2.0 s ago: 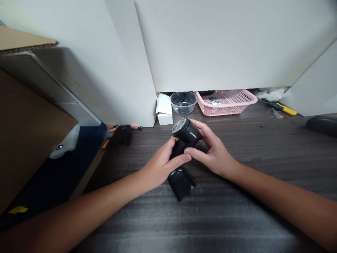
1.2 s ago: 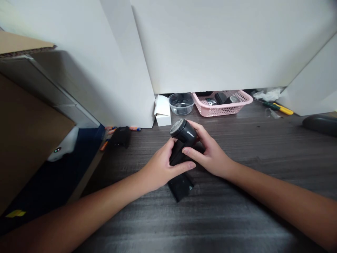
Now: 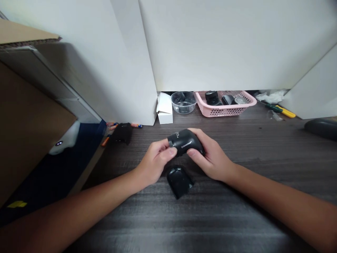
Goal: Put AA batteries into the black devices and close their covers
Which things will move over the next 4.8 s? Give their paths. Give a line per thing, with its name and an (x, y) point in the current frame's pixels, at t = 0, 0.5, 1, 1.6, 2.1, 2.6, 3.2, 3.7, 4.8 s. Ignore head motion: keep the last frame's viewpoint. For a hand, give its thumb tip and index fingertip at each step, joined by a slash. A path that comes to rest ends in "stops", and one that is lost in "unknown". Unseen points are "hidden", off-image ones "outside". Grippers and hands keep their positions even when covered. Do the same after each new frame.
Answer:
black lint remover: (186, 142) (188, 133) stops
left hand: (176, 146)/(170, 160) (186, 144)/(180, 133) (186, 144)/(178, 133) (181, 139)/(174, 138) (181, 141)/(173, 131) (179, 138)/(177, 138) (180, 140)/(177, 133) (183, 142)/(177, 130) (168, 130)/(178, 137)
right hand: (186, 154)/(183, 135) (194, 137)/(186, 124) (194, 135)/(184, 124) (194, 134)/(184, 126) (195, 132)/(185, 125) stops

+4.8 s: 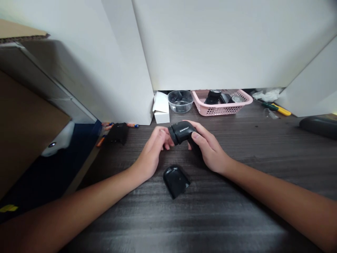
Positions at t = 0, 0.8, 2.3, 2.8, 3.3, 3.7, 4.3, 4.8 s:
left hand: (163, 130)/(174, 136) (174, 136)/(172, 144) (169, 133)/(171, 148) (171, 135)/(174, 142) (166, 129)/(174, 152) (165, 127)/(175, 152) (163, 129)/(174, 151) (164, 130)/(174, 153)
right hand: (192, 133)/(183, 123) (191, 135)/(182, 122) (192, 137)/(183, 122) (191, 141)/(184, 119) (192, 137)/(184, 119) (189, 143)/(185, 118) stops

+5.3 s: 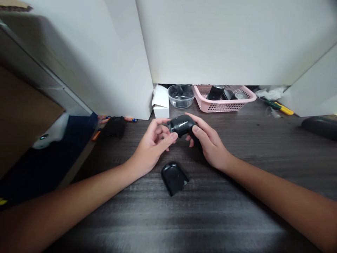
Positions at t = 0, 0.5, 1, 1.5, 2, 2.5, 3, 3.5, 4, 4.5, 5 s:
black lint remover: (184, 126) (182, 128) (185, 127) (185, 127) (185, 127) (182, 130) (184, 127) (182, 133) (174, 140) (173, 139) (179, 132)
left hand: (177, 134)/(171, 123) (171, 128)/(171, 131) (177, 135)/(168, 119) (181, 140)/(172, 122) (181, 140)/(172, 123) (174, 129)/(173, 128) (178, 136)/(174, 125) (169, 134)/(172, 140) (161, 121)/(161, 151) (157, 119)/(157, 154) (165, 131)/(169, 142)
right hand: (193, 128)/(185, 115) (190, 135)/(184, 117) (193, 126)/(184, 118) (193, 128)/(185, 118) (193, 129)/(185, 117) (190, 133)/(185, 117) (193, 129)/(186, 115) (190, 140)/(183, 119) (182, 155)/(174, 124) (184, 155)/(171, 131) (188, 145)/(182, 116)

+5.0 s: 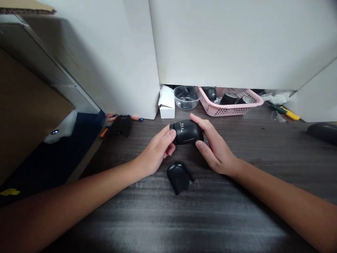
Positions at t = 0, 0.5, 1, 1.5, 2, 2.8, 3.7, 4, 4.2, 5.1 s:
black lint remover: (187, 132) (187, 137) (191, 131) (193, 127) (190, 131) (189, 129) (181, 131) (180, 128) (176, 127) (170, 122)
orange and blue AA battery: hidden hidden hidden hidden hidden hidden (194, 135) (194, 128) (200, 132) hidden
orange and blue AA battery: hidden hidden hidden hidden hidden hidden (195, 131) (193, 125) (191, 125) (192, 132)
left hand: (173, 130)/(176, 141) (173, 122)/(175, 155) (188, 142)/(180, 134) (183, 134)/(175, 120) (180, 126)/(182, 138) (186, 138)/(180, 133) (181, 139)/(177, 123) (180, 136)/(175, 122) (177, 135)/(172, 119) (169, 129)/(167, 113)
right hand: (196, 145)/(191, 116) (196, 149)/(190, 120) (200, 135)/(191, 116) (203, 129)/(195, 114) (198, 134)/(191, 117) (198, 133)/(192, 117) (203, 137)/(185, 127) (201, 125)/(186, 123) (202, 119)/(189, 117) (177, 162)/(181, 142)

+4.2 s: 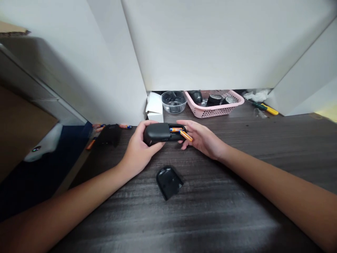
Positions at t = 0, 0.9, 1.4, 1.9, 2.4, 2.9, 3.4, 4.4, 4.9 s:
black lint remover: (163, 133) (158, 128) (162, 131) (162, 132) (163, 131) (165, 135) (165, 137) (259, 128) (301, 124)
black battery cover: (169, 182) (169, 182) (193, 131) (181, 133) (189, 128) (180, 136) (180, 139) hidden hidden
orange and blue AA battery: (186, 136) hidden hidden (222, 142) stops
orange and blue AA battery: (176, 129) (177, 137) (178, 142) stops
left hand: (165, 140)/(159, 125) (157, 134)/(154, 120) (163, 138)/(157, 124) (166, 136)/(160, 128) (167, 137)/(161, 128) (168, 142)/(163, 129) (169, 143)/(163, 131) (176, 156)/(181, 153) (178, 159)/(179, 157)
right hand: (187, 123)/(176, 122) (164, 168)/(169, 147) (188, 137)/(185, 124) (183, 140)/(183, 129) (187, 131)/(181, 121) (179, 145)/(172, 130) (175, 154)/(168, 131) unknown

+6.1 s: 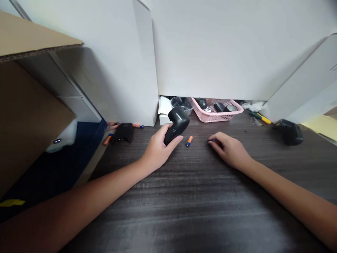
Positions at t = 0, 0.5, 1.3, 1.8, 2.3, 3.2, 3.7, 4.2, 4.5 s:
orange and blue AA battery: (212, 141) (193, 137) (190, 137) (176, 137) (182, 137) (188, 137) hidden hidden hidden
black lint remover: (177, 124) (178, 130) (185, 131) (178, 128) (182, 129) (196, 130) (196, 125) (198, 130) (200, 132)
black battery cover: (171, 136) (173, 142) (178, 167) (176, 179) stops
left hand: (182, 137)/(178, 127) (179, 130)/(179, 135) (181, 137)/(183, 135) (180, 128)/(178, 132) (180, 132)/(180, 132) (186, 140)/(188, 134) (184, 141)/(186, 129) (193, 158)/(193, 135) (192, 159)/(194, 136)
right hand: (211, 143)/(210, 142) (194, 136)/(192, 126) (191, 141)/(187, 136) (193, 140)/(185, 131) (190, 147)/(187, 145) (191, 137)/(194, 120) (197, 130)/(194, 121) (200, 126)/(195, 132) (201, 124)/(196, 134)

